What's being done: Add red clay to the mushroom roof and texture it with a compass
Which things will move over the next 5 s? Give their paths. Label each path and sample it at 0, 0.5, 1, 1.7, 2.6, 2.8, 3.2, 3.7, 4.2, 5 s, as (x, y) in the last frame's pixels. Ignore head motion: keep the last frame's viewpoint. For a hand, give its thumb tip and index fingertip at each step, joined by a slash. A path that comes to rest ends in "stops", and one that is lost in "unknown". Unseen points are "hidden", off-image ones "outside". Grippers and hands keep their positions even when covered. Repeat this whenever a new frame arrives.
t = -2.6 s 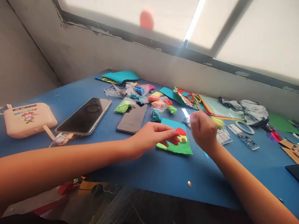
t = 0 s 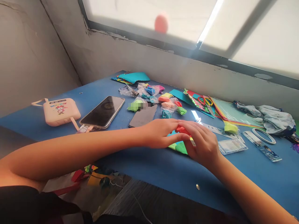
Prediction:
small lump of red clay: (183, 130) (182, 126) (182, 127) (182, 126) (187, 133) (179, 140) (177, 143) hidden hidden (204, 123)
blue card with clay mushroom house picture: (180, 142) (180, 142) (180, 142) (180, 142) (180, 142) (180, 142) (180, 142) (180, 142) (186, 136) (188, 148)
left hand: (190, 135)/(182, 139) (137, 73)/(127, 83) (129, 75)/(105, 71) (140, 61)/(128, 60) (191, 145)/(173, 156) (184, 134)/(175, 149) (185, 141)/(174, 154) (179, 150)/(173, 159) (176, 148)/(172, 142) (173, 162)/(178, 167)
right hand: (182, 133)/(176, 125) (182, 128)/(178, 124) (181, 129)/(179, 126) (182, 128)/(180, 125) (184, 135)/(181, 132) (177, 147)/(173, 130) (179, 149)/(169, 131) (185, 145)/(171, 139) (194, 112)/(193, 116) (203, 108)/(201, 126)

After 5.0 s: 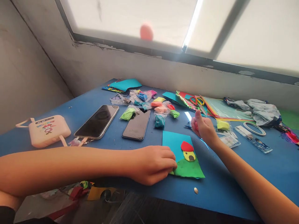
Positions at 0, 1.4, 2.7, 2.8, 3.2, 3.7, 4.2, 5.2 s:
small lump of red clay: (195, 126) hidden (193, 125) (193, 125) hidden hidden hidden (183, 126)
left hand: (169, 169)/(174, 174) (167, 163)/(162, 166) stops
right hand: (192, 112)/(193, 129) (186, 115)/(186, 132) (180, 121)/(187, 130) (180, 120)/(187, 131) (181, 120)/(197, 130) (180, 121)/(197, 131) (180, 123)/(195, 132) (178, 127)/(178, 127)

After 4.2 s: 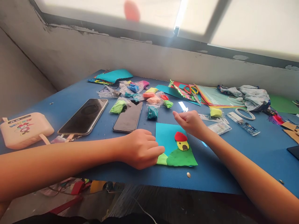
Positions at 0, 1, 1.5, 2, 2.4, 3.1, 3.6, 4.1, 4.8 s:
small lump of red clay: hidden (175, 116) (182, 115) hidden hidden (179, 112) (180, 114) (180, 117) hidden
right hand: (172, 112)/(187, 121) (171, 116)/(170, 117) (177, 105)/(182, 118) (178, 104)/(189, 121) (173, 110)/(191, 119) (172, 112)/(173, 111) (172, 112)/(186, 121) (175, 111)/(172, 113) (163, 130)/(178, 135)

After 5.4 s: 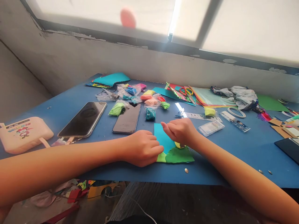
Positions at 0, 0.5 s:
left hand: (158, 151)/(152, 154) (155, 136)/(152, 137)

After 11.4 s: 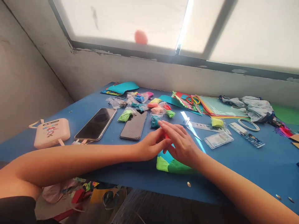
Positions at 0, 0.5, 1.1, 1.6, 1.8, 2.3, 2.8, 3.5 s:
left hand: (177, 140)/(175, 139) (167, 129)/(164, 143) (169, 135)/(165, 152) (173, 134)/(173, 145) (172, 135)/(173, 145) (172, 132)/(174, 144) (172, 131)/(173, 143) (171, 133)/(167, 135)
right hand: (165, 140)/(160, 125) (168, 137)/(159, 128) (163, 141)/(158, 131) (167, 136)/(164, 133) (168, 136)/(164, 134) (167, 134)/(165, 135) (168, 134)/(165, 135) (166, 135)/(166, 131)

